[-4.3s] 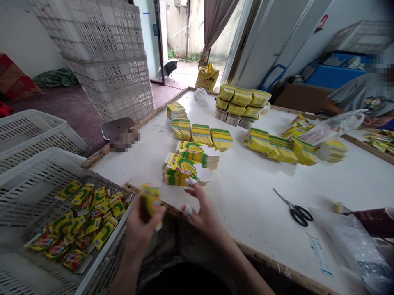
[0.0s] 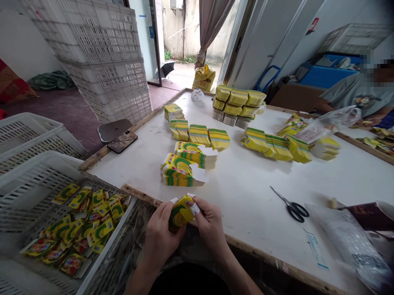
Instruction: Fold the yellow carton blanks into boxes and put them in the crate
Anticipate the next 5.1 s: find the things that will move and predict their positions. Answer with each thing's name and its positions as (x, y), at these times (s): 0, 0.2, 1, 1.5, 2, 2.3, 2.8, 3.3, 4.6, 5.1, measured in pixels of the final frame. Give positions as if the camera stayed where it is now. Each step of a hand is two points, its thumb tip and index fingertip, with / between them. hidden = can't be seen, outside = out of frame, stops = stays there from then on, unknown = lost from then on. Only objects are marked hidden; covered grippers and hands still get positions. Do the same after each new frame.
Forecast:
yellow carton: (182, 166) (182, 166) (182, 166) (182, 166) (182, 166) (182, 166) (182, 166) (182, 166) (182, 166) (170, 177)
left hand: (181, 218)/(174, 201) (181, 219)/(177, 202) (184, 222)/(180, 200) (179, 226)/(181, 205) (179, 226)/(180, 208) (183, 228)/(183, 210) (172, 206)/(161, 189) (170, 203)/(162, 198) unknown
right hand: (191, 203)/(183, 196) (189, 198)/(182, 196) (189, 216)/(181, 209) (188, 220)/(181, 213) (187, 225)/(180, 216) (188, 224)/(183, 222) (185, 221)/(186, 209) (186, 223)/(185, 213) (191, 176)/(193, 163) (182, 189)/(185, 173)

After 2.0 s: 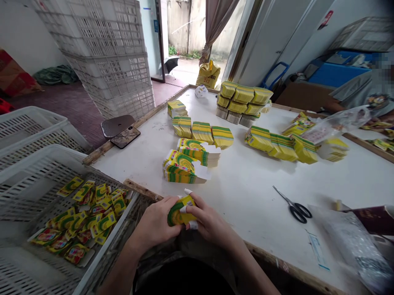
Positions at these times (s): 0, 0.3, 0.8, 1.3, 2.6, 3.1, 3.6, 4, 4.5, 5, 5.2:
yellow carton: (181, 212) (181, 214) (178, 204) (177, 207) hidden hidden hidden hidden hidden hidden hidden
yellow carton: (184, 162) (184, 162) (184, 162) (184, 162) (184, 163) (173, 174) (159, 199) (169, 200) (171, 222) (187, 212) (183, 209)
left hand: (180, 222)/(182, 204) (184, 224)/(185, 207) (174, 202)/(163, 186) (172, 199)/(164, 194) unknown
right hand: (188, 222)/(181, 212) (189, 220)/(184, 219) (187, 217)/(187, 206) (187, 220)/(186, 209) (193, 173)/(195, 160) (184, 186)/(187, 170) (166, 217)/(171, 199) (176, 205)/(178, 206) (179, 222)/(176, 221) (183, 207)/(175, 196) (189, 203)/(180, 189)

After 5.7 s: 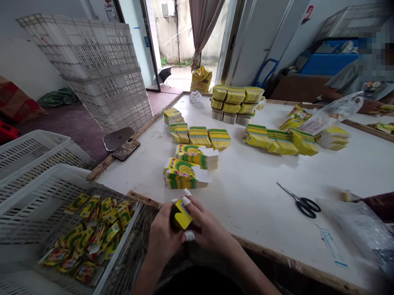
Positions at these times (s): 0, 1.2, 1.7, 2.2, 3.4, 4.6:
left hand: (183, 222)/(177, 204) (184, 221)/(177, 204) (188, 230)/(187, 207) (187, 223)/(182, 198) (176, 207)/(175, 206) unknown
right hand: (182, 235)/(182, 198) (191, 206)/(183, 197) (195, 220)/(186, 219) (197, 218)/(187, 213) (194, 221)/(190, 212) (190, 176)/(188, 162)

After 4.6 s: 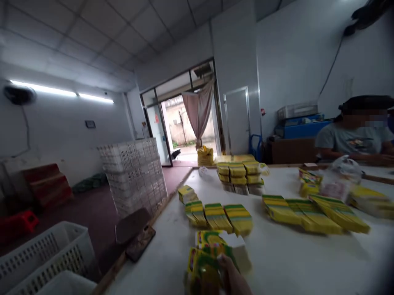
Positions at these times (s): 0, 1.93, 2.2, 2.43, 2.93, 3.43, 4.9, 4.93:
yellow carton: (208, 267) hidden hidden hidden outside outside outside outside

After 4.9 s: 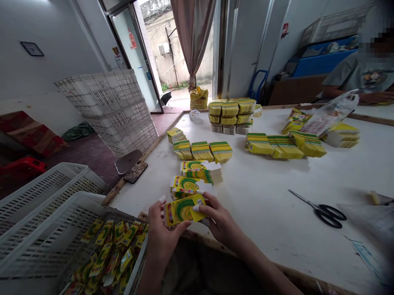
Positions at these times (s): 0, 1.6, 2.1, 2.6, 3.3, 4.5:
yellow carton: (184, 211) (129, 225) hidden hidden hidden hidden
yellow carton: (191, 184) (191, 184) (181, 190) (160, 224) (172, 218) (189, 229)
left hand: (184, 216)/(167, 200) (135, 222)/(120, 224) (152, 228)/(147, 212) unknown
right hand: (203, 215)/(194, 210) (188, 207)/(191, 186) (190, 203)/(191, 187) (168, 248)/(171, 219) (183, 220)/(182, 222) (189, 233)/(180, 213)

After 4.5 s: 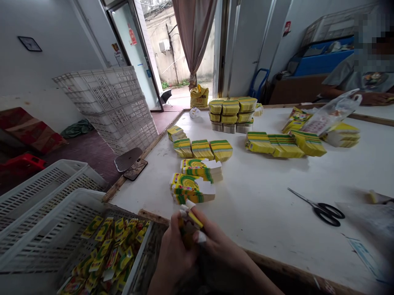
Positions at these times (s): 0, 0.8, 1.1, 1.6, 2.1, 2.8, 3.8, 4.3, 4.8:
yellow carton: (190, 225) (183, 230) (187, 224) (191, 222) (189, 222) (190, 228) (138, 220) hidden hidden
yellow carton: (191, 184) (191, 184) (191, 184) (191, 184) (191, 184) (191, 184) (191, 184) (182, 187) (163, 221)
left hand: (196, 237)/(187, 216) (188, 227)/(175, 214) (192, 230)/(178, 216) (190, 232)/(181, 217) (192, 232)/(181, 213) (186, 246)/(188, 217) (151, 227)/(146, 217) (136, 227)/(153, 215) unknown
right hand: (190, 229)/(181, 210) (187, 228)/(180, 219) (197, 216)/(189, 208) (199, 208)/(194, 209) (198, 220)/(194, 203) (204, 235)/(194, 231) (192, 209)/(194, 187) (198, 202)/(193, 184) (172, 246)/(174, 221)

